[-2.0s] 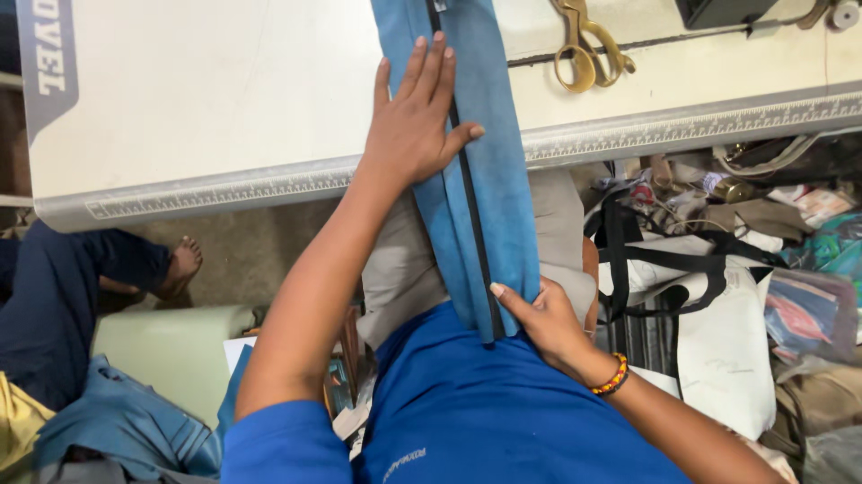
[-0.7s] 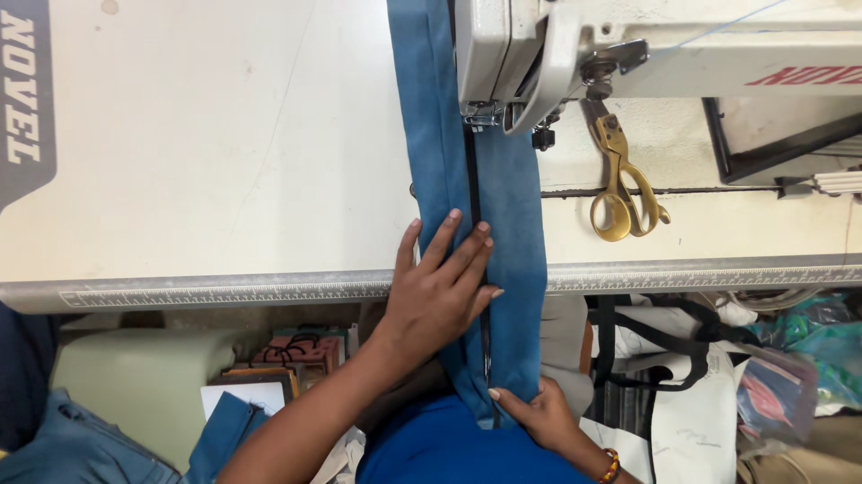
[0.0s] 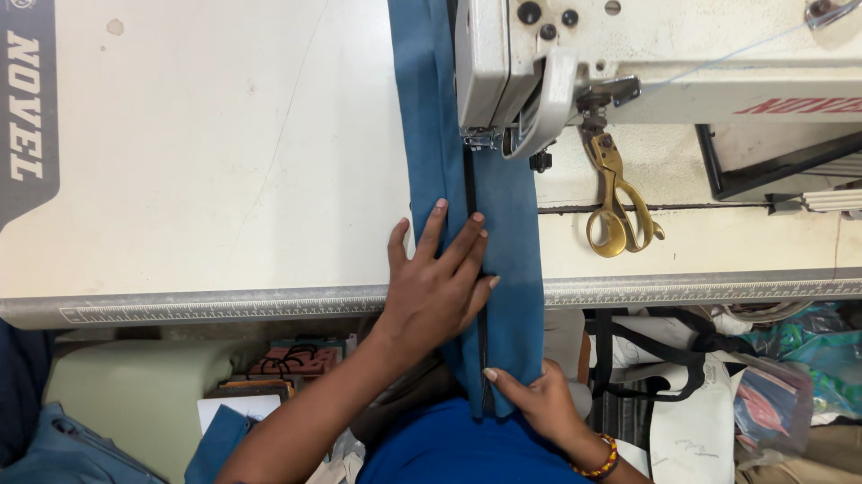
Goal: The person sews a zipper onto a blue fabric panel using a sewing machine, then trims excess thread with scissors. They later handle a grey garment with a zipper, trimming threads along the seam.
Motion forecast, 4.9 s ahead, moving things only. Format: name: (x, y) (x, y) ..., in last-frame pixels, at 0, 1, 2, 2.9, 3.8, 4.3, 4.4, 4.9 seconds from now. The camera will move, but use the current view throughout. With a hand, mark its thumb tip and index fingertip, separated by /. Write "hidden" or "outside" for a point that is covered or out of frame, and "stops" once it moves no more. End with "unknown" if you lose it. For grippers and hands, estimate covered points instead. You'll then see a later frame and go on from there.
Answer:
blue fabric panel with zipper: (471, 181) (453, 135) (481, 241) (480, 223) (483, 253) (485, 249) (486, 254) (490, 283)
left hand: (490, 280)/(479, 238) (484, 235)/(476, 192) (489, 318)/(482, 307) (484, 301)/(465, 293) (483, 309)/(464, 299) stops
right hand: (492, 374)/(487, 373) (492, 310)/(503, 292) (494, 288)/(508, 272) (499, 296)/(510, 283) (508, 322)/(518, 318) (508, 316)/(516, 318) (517, 318)/(520, 317) (531, 322)/(517, 326)

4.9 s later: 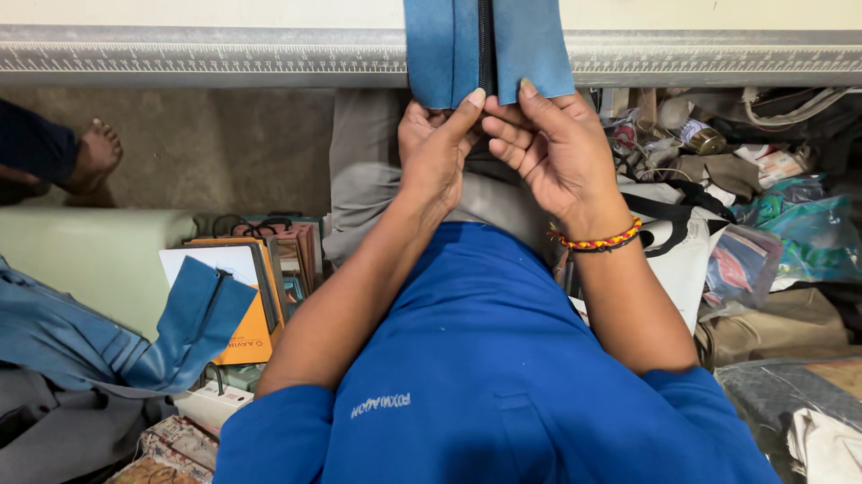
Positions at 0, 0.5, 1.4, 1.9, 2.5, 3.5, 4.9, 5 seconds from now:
blue fabric panel with zipper: (485, 48) (485, 45) (481, 21) outside (476, 3) outside outside outside
right hand: (531, 84)/(514, 93) (515, 92)/(520, 92) (499, 92)/(505, 90) (497, 97)/(519, 89) (514, 123)/(518, 91) (519, 107)/(502, 79) (502, 114)/(494, 88) (503, 116)/(496, 92)

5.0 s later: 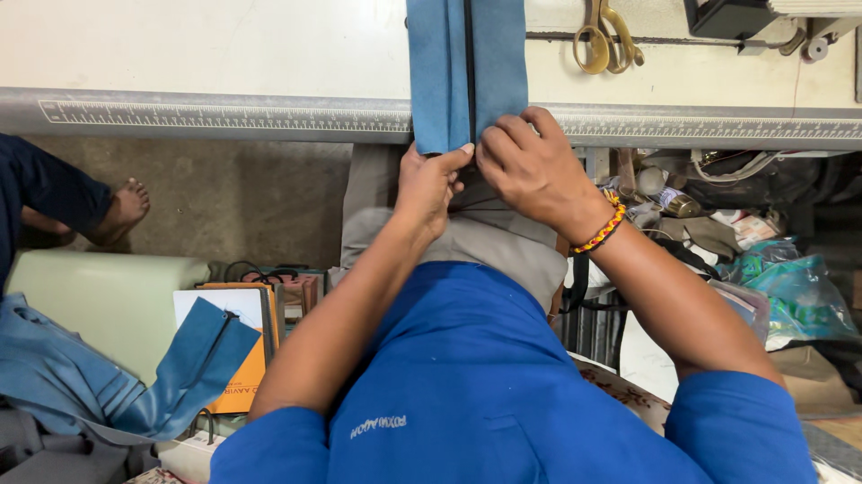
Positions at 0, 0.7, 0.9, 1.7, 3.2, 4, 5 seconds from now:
blue fabric panel with zipper: (467, 67) (483, 42) (479, 30) outside outside outside outside
left hand: (471, 148)/(459, 143) (477, 58)/outside (468, 97)/(470, 49) (465, 126)/(474, 88) (451, 92)/(466, 62) (451, 79)/(464, 50) (450, 58)/(466, 33)
right hand: (492, 167)/(485, 148) (486, 170)/(482, 149) (491, 175)/(486, 150) (491, 171)/(485, 146) (489, 89)/(478, 62) (487, 80)/(479, 58) (488, 48)/(479, 26)

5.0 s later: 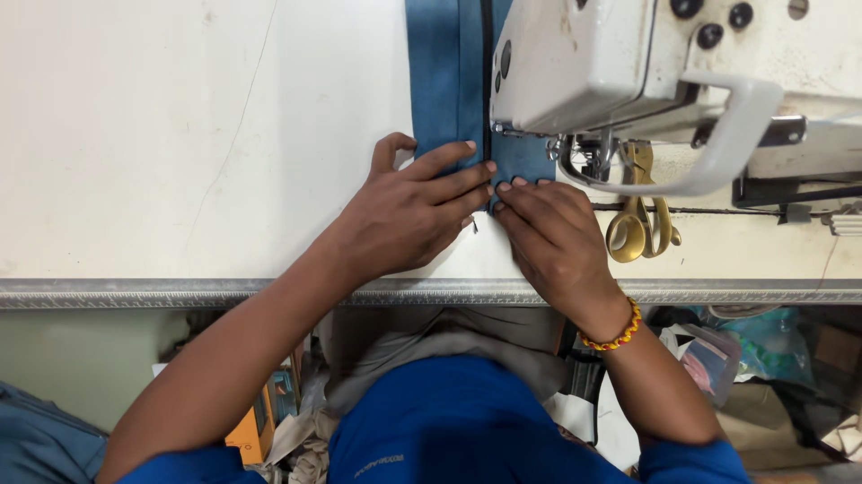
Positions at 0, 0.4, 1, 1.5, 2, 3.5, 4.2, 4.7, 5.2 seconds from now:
blue fabric panel with zipper: (465, 83) (463, 47) (467, 20) outside outside outside outside outside outside
gold-handled scissors: (637, 188) (637, 188) (637, 188) (637, 188) (637, 188) (642, 174) (503, 294) (473, 249) (466, 247)
left hand: (463, 219)/(482, 193) (461, 221)/(478, 192) (460, 202)/(478, 159) (463, 147)/(468, 123) (459, 119)/(478, 82) (461, 70)/(486, 18) (434, 91)/(400, 36) (430, 94)/(394, 44) (430, 93)/(394, 46)
right hand: (508, 220)/(500, 205) (511, 238)/(498, 206) (525, 210)/(497, 170) (518, 191)/(499, 144) (591, 237)/(591, 207) (635, 224)/(649, 199) (543, 324)/(522, 361) (511, 253)/(484, 306) (500, 251)/(476, 304)

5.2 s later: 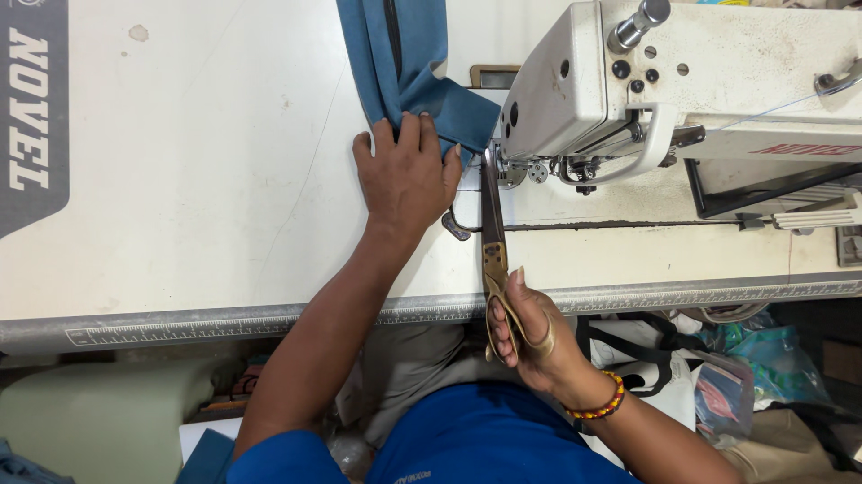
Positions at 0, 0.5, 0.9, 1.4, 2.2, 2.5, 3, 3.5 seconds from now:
blue fabric panel with zipper: (399, 56) (376, 82) (364, 147) (362, 165) (344, 146) (350, 145) (360, 115) (333, 80)
gold-handled scissors: (494, 262) (575, 292) (630, 197) (634, 191) (634, 191) (634, 191) (634, 191) hidden
left hand: (451, 150)/(422, 119) (412, 203)/(387, 169) (410, 352)/(367, 340) (391, 196)/(358, 146) (379, 225)/(334, 170) (393, 242)/(345, 172) (402, 266)/(350, 184) (382, 223)/(325, 146)
right hand: (519, 269)/(503, 319) (572, 322)/(571, 343) (614, 224)/(639, 239) (603, 239)/(609, 218) (353, 125)/(353, 122) (291, 114)/(302, 60) unknown

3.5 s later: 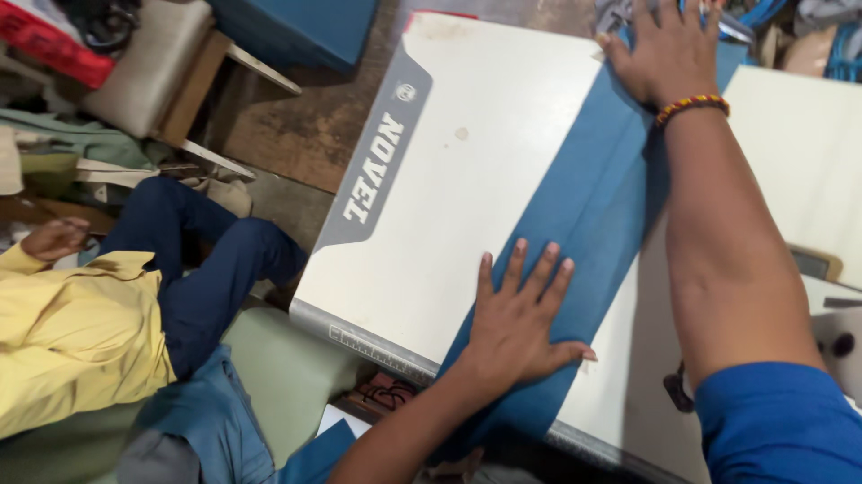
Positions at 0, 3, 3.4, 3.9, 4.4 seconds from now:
blue fabric panel with zipper: (593, 208) (534, 290) (528, 299) (521, 309) (519, 303)
left hand: (591, 356)/(563, 263) (558, 460)/(549, 363) (440, 437)/(407, 400) (483, 417)/(488, 423) (459, 406)/(457, 415)

